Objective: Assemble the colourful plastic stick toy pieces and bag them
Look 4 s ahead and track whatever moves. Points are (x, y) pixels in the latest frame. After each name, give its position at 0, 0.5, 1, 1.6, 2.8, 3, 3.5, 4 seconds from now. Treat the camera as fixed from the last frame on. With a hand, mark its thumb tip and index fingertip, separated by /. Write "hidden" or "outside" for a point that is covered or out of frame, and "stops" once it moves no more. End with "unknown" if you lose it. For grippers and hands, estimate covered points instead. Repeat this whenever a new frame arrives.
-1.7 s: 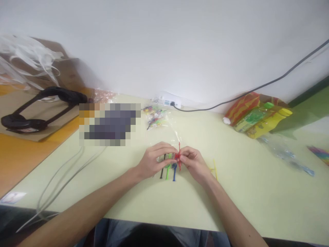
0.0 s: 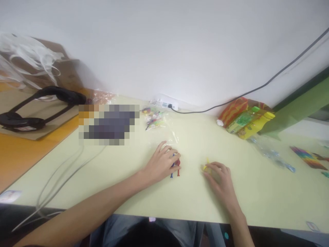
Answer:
yellow round toy piece: (205, 167) (190, 182) (179, 164) (176, 158) (174, 153) (174, 152) (176, 155) (176, 156)
yellow plastic stick: (209, 161) (209, 161) (205, 163) (213, 166) (191, 148) (180, 152) (179, 155) (178, 155)
left hand: (180, 166)/(181, 160) (187, 188)/(194, 191) (178, 168)/(182, 168) (174, 161)/(179, 157) (172, 157)/(177, 151) (172, 157)/(175, 150) (173, 159)/(176, 154) (174, 159)/(176, 156)
right hand: (206, 173)/(206, 168) (185, 194)/(186, 191) (207, 166)/(206, 167) (212, 168)/(217, 173) (190, 145)/(191, 148) (182, 151)/(181, 151) (180, 157)/(178, 155) (178, 157)/(177, 155)

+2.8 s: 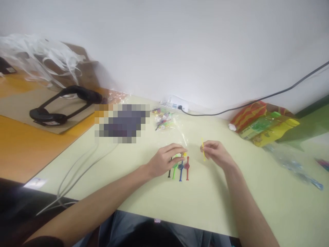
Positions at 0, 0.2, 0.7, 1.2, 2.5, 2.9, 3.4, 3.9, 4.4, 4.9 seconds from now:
yellow round toy piece: (185, 155) (185, 153) (187, 157) (187, 158) (205, 165) (198, 170) stops
yellow plastic stick: (204, 151) (193, 154) (192, 157) (191, 157) (207, 167) (200, 172) stops
clear plastic bag: (176, 137) (176, 137) (176, 137) (176, 137) (176, 137) (174, 136) (171, 135) (154, 139) (148, 153) (143, 156)
left hand: (183, 159)/(188, 153) (183, 159)/(186, 152) (184, 161)/(187, 156) (185, 161)/(187, 158) (163, 138)/(165, 138) (163, 144)/(165, 142) (169, 144)/(171, 141) (152, 150)/(148, 157) (151, 160)/(146, 166) (138, 162)/(135, 170)
right hand: (202, 148)/(202, 150) (193, 154)/(192, 153) (191, 159)/(189, 158) (189, 159)/(188, 157) (203, 162)/(208, 169) (189, 139)/(192, 142) (182, 136)/(181, 139) (155, 145)/(153, 153) (147, 157)/(154, 159) (150, 164)/(152, 153)

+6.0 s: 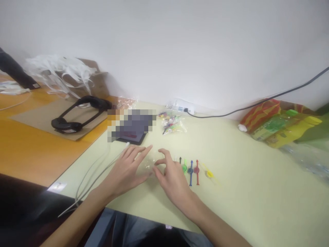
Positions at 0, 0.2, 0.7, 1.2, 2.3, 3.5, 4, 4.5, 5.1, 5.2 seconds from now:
white plastic stick toy: (172, 166) (172, 166) (172, 166) hidden (164, 165) (143, 167) (140, 167) stops
black plastic stick toy: (180, 163) (180, 163) (180, 163) (180, 163) (180, 163) (180, 163) (177, 166) (167, 163) (154, 165) (154, 165)
left hand: (148, 169)/(153, 147) (148, 170)/(153, 148) (148, 173)/(152, 148) (147, 172)/(153, 151) (148, 174)/(151, 151) stops
right hand: (157, 168)/(157, 152) (154, 165)/(158, 152) (151, 168)/(155, 146) (159, 158)/(161, 141) (167, 167)/(159, 169) (150, 170)/(142, 169) (178, 168)/(179, 166) (170, 168)/(168, 168) (165, 171)/(160, 168) (166, 170)/(161, 169)

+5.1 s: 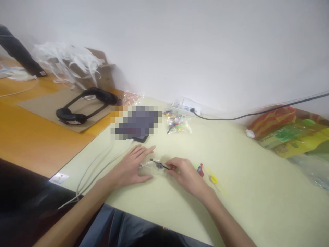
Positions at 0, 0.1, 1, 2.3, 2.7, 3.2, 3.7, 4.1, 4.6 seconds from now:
black plastic stick toy: (160, 165) (159, 165) (146, 166) stops
green plastic stick toy: (189, 169) (189, 169) (189, 169) (183, 161) (182, 157) (183, 157) (181, 151) (165, 161) (150, 157)
right hand: (169, 172)/(164, 168) (170, 170)/(164, 169) (155, 172)/(152, 171) (189, 161)/(179, 159) (189, 159)/(183, 152) (190, 151)/(178, 152) (193, 151)/(191, 156) (179, 161)/(181, 170) (164, 157)/(164, 162)

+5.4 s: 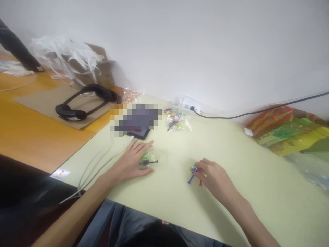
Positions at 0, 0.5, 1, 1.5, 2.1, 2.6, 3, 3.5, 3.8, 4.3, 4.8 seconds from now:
red plastic stick toy: (201, 183) (201, 183) (201, 183) (201, 183) (200, 172) (184, 170) (179, 166) (175, 160) (184, 156) (151, 154) (153, 156)
yellow round toy piece: (213, 176) (213, 176) (213, 176) (213, 176) (213, 176) (213, 176) (213, 176) (213, 176) (213, 176) (213, 176) (200, 173)
blue plastic stick toy: (193, 172) (179, 160) (173, 155) (151, 156) stops
right hand: (197, 172)/(197, 175) (183, 166)/(186, 165) (185, 157)/(183, 162) (158, 156)/(159, 157) (201, 169)/(203, 174) (191, 173)/(185, 163) (190, 163)/(187, 166) (186, 156)/(183, 158) (197, 157)/(195, 159) (161, 153)/(158, 156) (207, 169)/(210, 165)

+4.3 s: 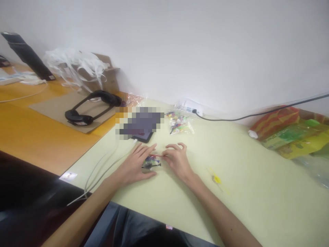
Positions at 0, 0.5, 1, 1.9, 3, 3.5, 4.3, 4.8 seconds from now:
red plastic stick toy: (154, 156) (156, 159) (156, 159) (156, 159) (189, 152) (192, 147) (194, 150) (192, 148)
yellow round toy piece: (216, 180) (203, 176) (189, 172) (151, 171) (197, 158) (200, 150) (199, 158) (200, 156)
yellow plastic stick: (217, 181) (217, 181) (192, 171) (154, 171) (197, 156) (200, 151) (199, 157) (200, 155)
black plastic stick toy: (149, 165) (149, 165) (149, 165) hidden (195, 165) (200, 158) (198, 165) (197, 162)
green plastic stick toy: (148, 161) (148, 161) (148, 161) (148, 161) (193, 167) (203, 154) (199, 164) (198, 160)
blue plastic stick toy: (153, 159) (153, 159) (153, 159) hidden (190, 158) (194, 150) (192, 156) (194, 154)
clear plastic bag: (152, 163) (153, 162) (154, 164) (151, 166) (190, 161) (195, 153) (194, 160) (193, 157)
left hand: (155, 172)/(158, 145) (155, 172)/(158, 147) (156, 176)/(160, 149) (156, 175)/(161, 148) (191, 146)/(192, 146) (195, 141)/(195, 137) (194, 145)/(194, 147) (193, 142)/(192, 144)
right hand: (164, 156)/(161, 159) (210, 172)/(213, 168) (195, 174)/(191, 179) (160, 172)/(157, 173) (209, 150)/(202, 152) (219, 154)/(210, 151) (218, 156)/(210, 154) (221, 154)/(214, 152)

